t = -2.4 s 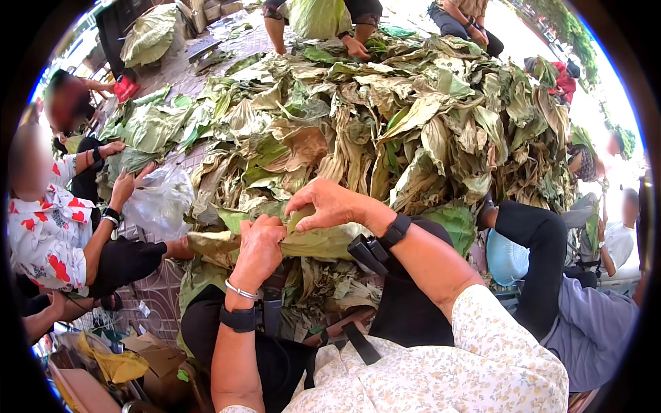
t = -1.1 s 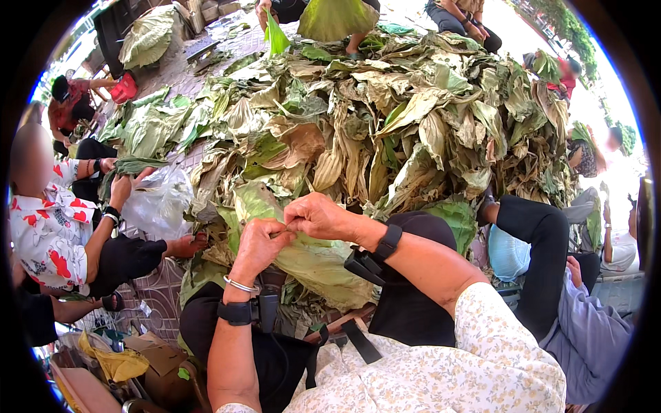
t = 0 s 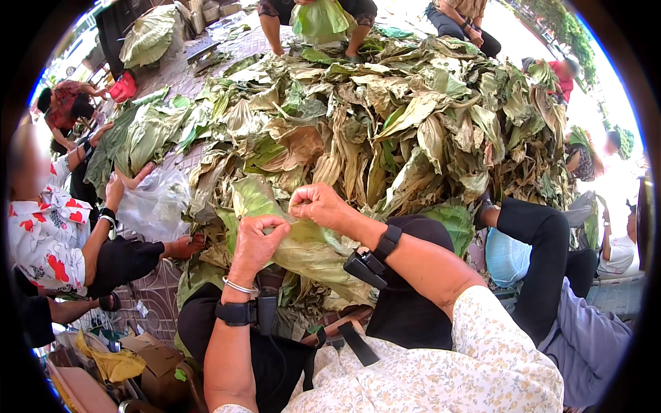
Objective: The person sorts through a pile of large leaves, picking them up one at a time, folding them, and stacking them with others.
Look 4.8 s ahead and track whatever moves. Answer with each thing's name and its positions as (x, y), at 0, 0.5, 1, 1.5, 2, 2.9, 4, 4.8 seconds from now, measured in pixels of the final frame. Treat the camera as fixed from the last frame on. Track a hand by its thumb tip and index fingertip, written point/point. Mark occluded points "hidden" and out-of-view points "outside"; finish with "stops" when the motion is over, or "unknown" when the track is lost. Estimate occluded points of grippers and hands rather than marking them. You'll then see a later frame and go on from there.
large green lotus leaf with dry edges: (297, 246) (301, 249) (300, 249) (299, 247) (299, 245) (299, 233) (297, 160) (254, 206)
left hand: (287, 228)/(283, 227) (285, 228)/(280, 227) (291, 229)/(283, 231) (286, 228)/(282, 227) (288, 227)/(284, 227) (280, 219)/(277, 221) (256, 216)/(245, 211) (246, 197)/(246, 197)
right hand: (290, 211)/(293, 213) (293, 217)/(298, 217) (294, 222)/(295, 219) (287, 200)/(306, 208) (298, 177)/(300, 187) (309, 164)/(317, 145) (371, 130)/(379, 106) (293, 232)/(273, 197)

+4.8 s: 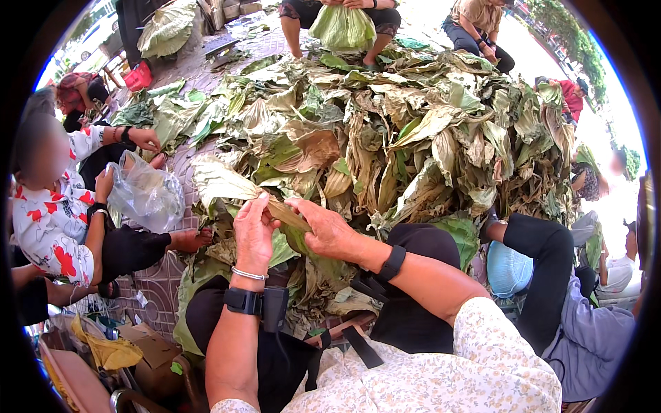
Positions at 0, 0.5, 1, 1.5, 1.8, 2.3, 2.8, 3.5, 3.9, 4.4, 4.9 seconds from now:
large green lotus leaf with dry edges: (271, 206) (294, 223) (302, 241) (292, 256) (293, 257) (304, 235) (310, 241) (310, 235) (312, 246) (313, 253) (317, 251)
left hand: (263, 196)/(263, 196) (269, 196)/(277, 202) (291, 213)/(290, 201) (292, 215)/(293, 211) (291, 218)/(291, 211) (298, 219)/(296, 216) (297, 218)/(297, 216) (225, 190)/(226, 188) (278, 221)/(278, 215) (279, 221)/(274, 220) (288, 232)/(279, 222)
right hand: (307, 234)/(290, 198) (306, 212)/(300, 195) (309, 206)/(312, 205) (305, 216)/(303, 207) (312, 216)/(310, 211) (317, 225)/(315, 215) (311, 221)/(310, 217) (312, 219)/(313, 216) (322, 214)/(317, 210) (333, 215)/(324, 200) (325, 216)/(326, 214)

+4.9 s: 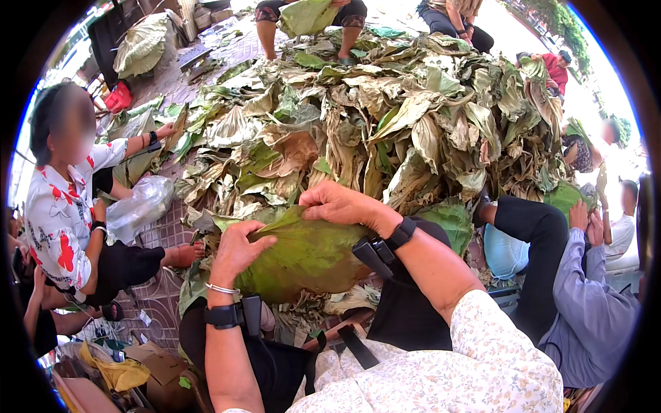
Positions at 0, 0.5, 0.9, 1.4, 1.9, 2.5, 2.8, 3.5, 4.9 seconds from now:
large green lotus leaf with dry edges: (302, 253) (294, 227) (284, 213) (274, 230) (290, 226) (293, 234) (295, 233) (294, 228) (291, 226)
left hand: (272, 236)/(263, 228) (275, 220)/(261, 201) (289, 243)/(284, 204) (184, 208)/(193, 192) (268, 217)/(259, 193) (279, 224)/(278, 221) (280, 225)/(278, 223) (275, 226)/(273, 224) (253, 227)/(253, 224)
right hand: (306, 217)/(307, 214) (296, 201)/(295, 201) (288, 223)/(281, 212) (305, 189)/(312, 186) (292, 206)/(298, 199) (283, 217)/(285, 215) (285, 210)/(289, 209) (317, 167)/(322, 166) (357, 142)/(362, 131)

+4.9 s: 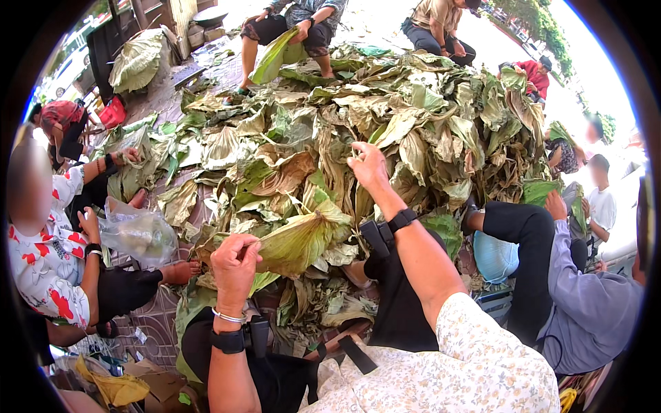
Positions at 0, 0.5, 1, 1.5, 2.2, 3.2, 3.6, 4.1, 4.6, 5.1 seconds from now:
large green lotus leaf with dry edges: (289, 243) (296, 252) (297, 256) (284, 249) (291, 253) (277, 246) (253, 239) (277, 232) (277, 259) (285, 255)
left hand: (253, 245)/(252, 243) (256, 242)/(256, 239) (283, 245)/(278, 238) (279, 241)/(278, 241) (273, 246)/(271, 242) (290, 245)/(285, 240) (303, 261)/(298, 258) (264, 233)/(253, 209) (235, 230)/(232, 228) (263, 229)/(256, 223)
right hand: (346, 161)/(350, 150) (295, 233)/(293, 232) (287, 238)/(289, 236) (297, 203)/(300, 204) (287, 233)/(301, 236) (284, 222)/(289, 226) (294, 185)/(297, 185) (282, 221)/(285, 222) (278, 235)/(270, 222) (276, 216)/(278, 219)

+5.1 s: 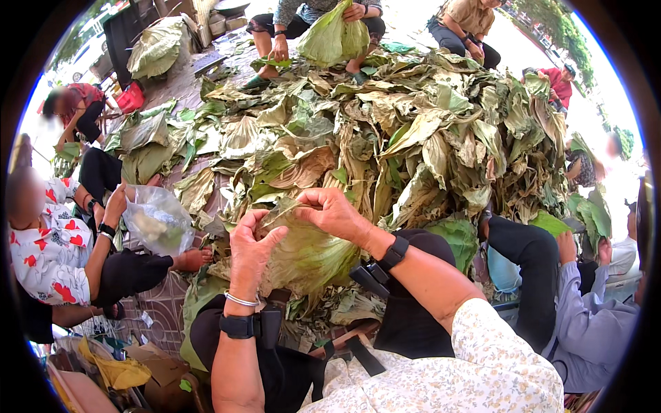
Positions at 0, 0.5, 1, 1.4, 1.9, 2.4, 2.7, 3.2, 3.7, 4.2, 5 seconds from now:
large green lotus leaf with dry edges: (302, 251) (306, 258) (309, 258) (310, 256) (311, 258) (310, 259) (312, 257) (315, 260) (315, 260) (315, 256) (313, 253)
left hand: (280, 223)/(274, 216) (290, 232)/(292, 229) (295, 228)/(297, 238) (291, 224)/(294, 233) (293, 227)/(299, 228) (299, 231)/(301, 234) (296, 226)/(297, 234) (308, 240)/(305, 230) (302, 231)/(299, 228) (299, 233)/(296, 230) (294, 229)/(294, 224)
right hand: (295, 211)/(297, 214) (291, 217)/(288, 215) (295, 207)/(298, 213) (312, 177)/(306, 178) (299, 201)/(299, 206) (294, 226)/(296, 221) (297, 208)/(297, 214) (295, 204)/(293, 205) (294, 224)/(299, 225) (291, 216)/(297, 224) (293, 215)/(297, 219)

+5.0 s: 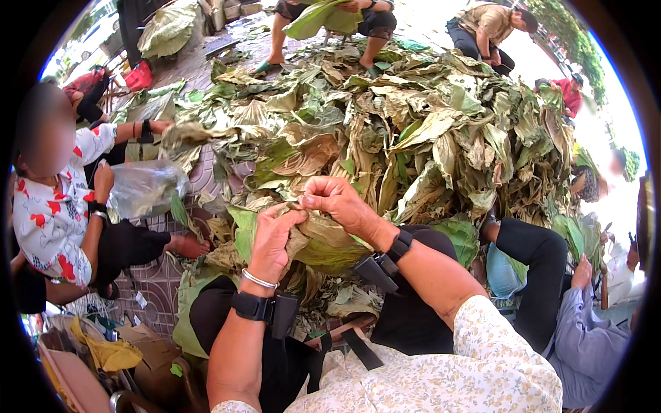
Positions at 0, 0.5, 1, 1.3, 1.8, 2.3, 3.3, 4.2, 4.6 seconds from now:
left hand: (303, 214)/(303, 209) (316, 217)/(317, 212) (291, 202)/(288, 194) (297, 212)/(294, 208) (298, 209)/(298, 207) (299, 208)/(300, 209) (294, 204)/(296, 211) (300, 210)/(299, 211) (296, 209)/(299, 211)
right hand: (303, 199)/(306, 204) (304, 181)/(305, 186) (313, 211)/(301, 190) (306, 211)/(304, 197) (309, 198)/(310, 191) (306, 207)/(306, 197) (306, 197)/(308, 195) (304, 193)/(308, 195) (298, 194)/(303, 201)

